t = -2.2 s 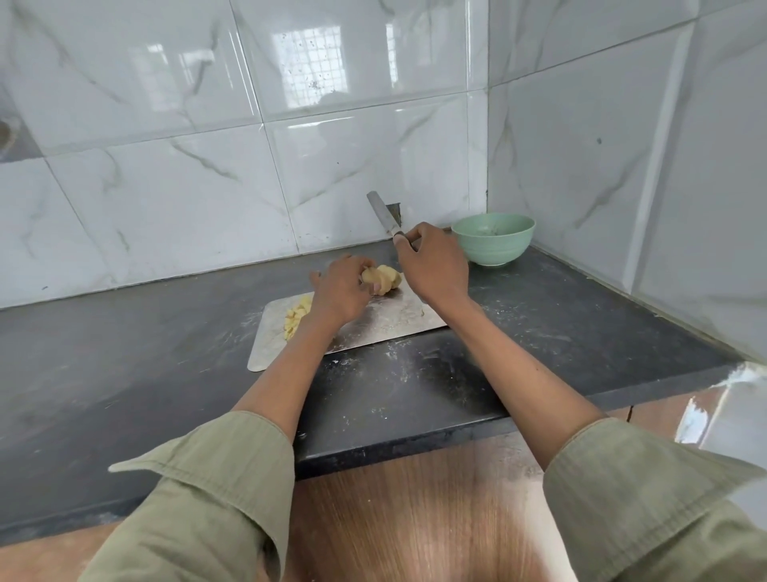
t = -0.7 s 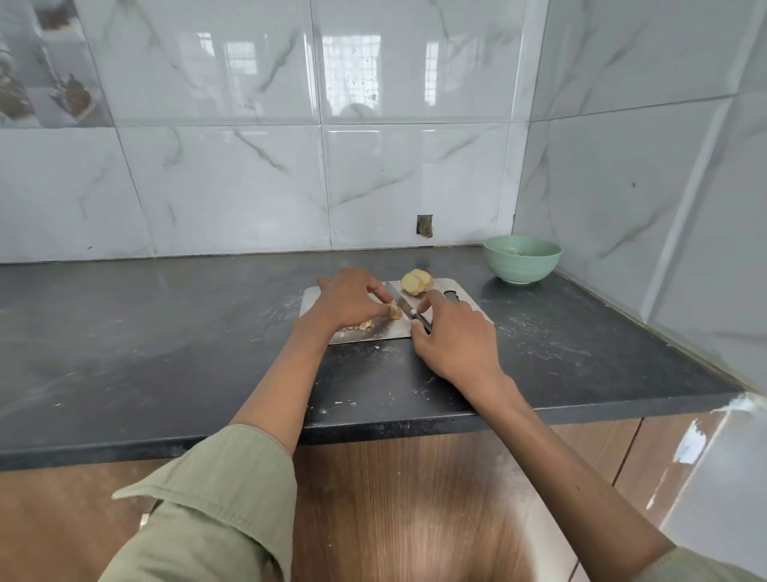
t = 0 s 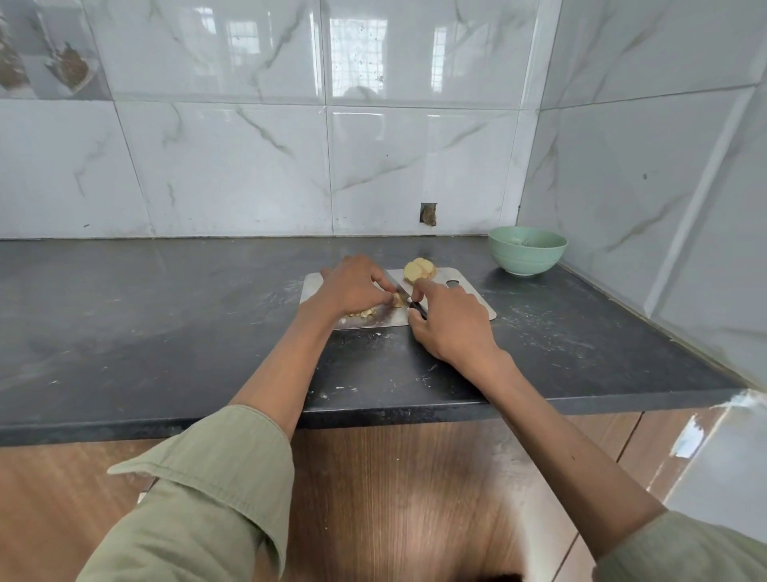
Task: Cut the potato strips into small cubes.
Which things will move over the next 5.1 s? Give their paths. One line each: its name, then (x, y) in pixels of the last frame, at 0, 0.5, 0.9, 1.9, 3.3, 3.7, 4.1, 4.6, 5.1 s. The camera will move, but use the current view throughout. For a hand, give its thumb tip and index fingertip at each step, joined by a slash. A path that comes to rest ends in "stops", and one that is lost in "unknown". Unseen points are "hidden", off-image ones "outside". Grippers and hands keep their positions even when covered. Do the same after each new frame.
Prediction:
right hand: (414, 305)/(417, 298) (418, 313)/(421, 306) (425, 296)/(428, 287) (410, 306)/(414, 296) (410, 310)/(416, 300) (403, 306)/(407, 299) (408, 311)/(413, 306) stops

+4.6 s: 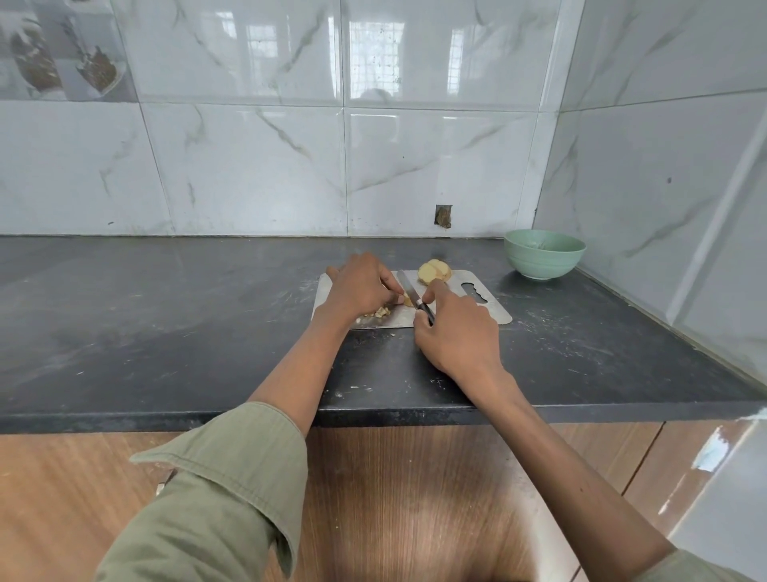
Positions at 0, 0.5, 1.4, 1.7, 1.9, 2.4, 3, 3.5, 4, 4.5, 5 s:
small knife with black handle: (419, 302) (418, 305) (436, 291) (441, 289) (441, 291) (436, 302) (428, 302) (426, 301) stops
left hand: (403, 298)/(401, 293) (398, 300)/(402, 296) (405, 298)/(404, 286) (391, 300)/(424, 295) (403, 297)/(418, 296) (417, 292)/(405, 292) (409, 294)/(408, 294) (409, 299)/(407, 298) (417, 299)/(419, 298) (412, 304)/(410, 303) (410, 298)/(406, 297)
right hand: (426, 308)/(429, 301) (423, 310)/(428, 306) (438, 297)/(442, 291) (445, 296)/(450, 291) (444, 297)/(448, 292) (441, 307)/(442, 300) (433, 307)/(437, 301) (431, 306)/(437, 300) (428, 311)/(434, 301) stops

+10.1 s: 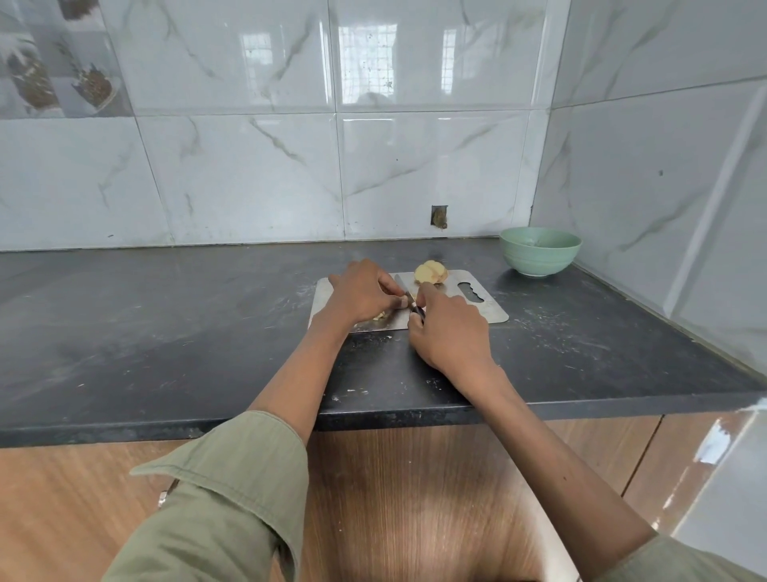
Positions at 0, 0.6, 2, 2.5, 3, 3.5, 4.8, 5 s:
left hand: (408, 304)/(405, 302) (398, 293)/(401, 293) (399, 301)/(402, 300) (399, 301)/(400, 297) (395, 302)/(400, 299) (395, 302)/(400, 297) (392, 304)/(393, 287) (392, 304)/(392, 288)

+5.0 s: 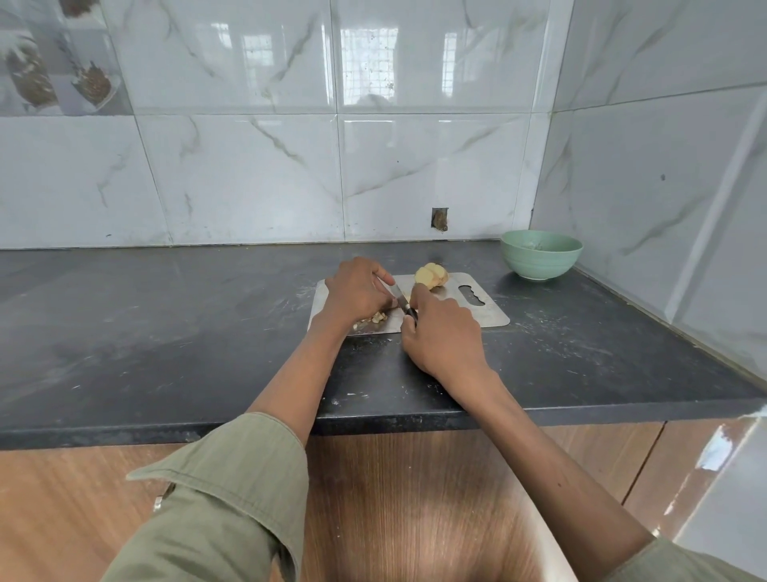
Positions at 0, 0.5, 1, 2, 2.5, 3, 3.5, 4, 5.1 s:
small knife with black handle: (406, 306) (406, 305) (402, 306) (421, 289) (444, 291) (442, 291) (451, 293) (452, 294) (443, 304)
left hand: (393, 306)/(392, 290) (391, 306)/(393, 291) (388, 307)/(392, 293) (407, 294)/(414, 291) (393, 286)/(392, 284) (434, 292)/(436, 290) (393, 283)/(396, 286) (384, 273)/(388, 274) (365, 258)/(371, 282)
right hand: (413, 314)/(417, 309) (411, 312)/(417, 306) (409, 312)/(414, 309) (443, 299)/(443, 293) (476, 317)/(468, 286) (473, 314)/(463, 283) (477, 313)/(474, 288) (479, 317)/(480, 290) (457, 314)/(458, 306)

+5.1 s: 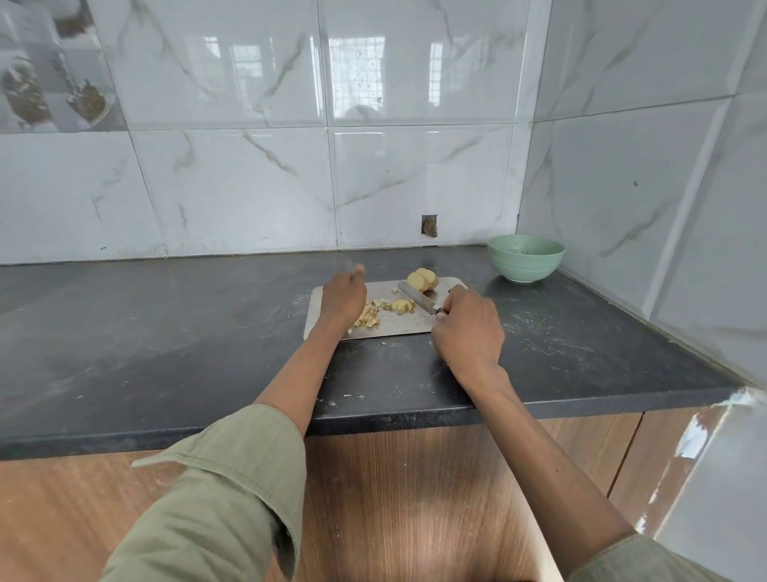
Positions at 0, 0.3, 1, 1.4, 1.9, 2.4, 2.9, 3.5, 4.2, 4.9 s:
small knife with black handle: (434, 307) (430, 302) (374, 312) (381, 305) (382, 306) (381, 301) (380, 286) (413, 259) (446, 240) (428, 294)
potato slice: (400, 306) (400, 306) (371, 307) (371, 312) hidden hidden hidden hidden hidden hidden
round potato slice: (417, 281) (417, 281) (417, 281) (417, 281) (417, 281) (417, 281) (417, 281) (417, 281) (421, 279) (405, 298)
left hand: (358, 265)/(364, 288) (356, 264)/(362, 287) (354, 259)/(366, 295) (355, 263)/(367, 294) (360, 274)/(370, 287) (364, 268)/(369, 288) (358, 271)/(365, 288) (358, 274)/(366, 267) (427, 284)/(417, 270) (417, 302)/(411, 293)
right hand: (447, 317)/(448, 309) (443, 306)/(442, 302) (380, 319)/(382, 316) (388, 316)/(389, 308) (390, 313)/(391, 309) (384, 307)/(388, 306) (386, 294)/(389, 288) (443, 274)/(420, 254) (453, 250)/(451, 242) (434, 297)/(440, 285)

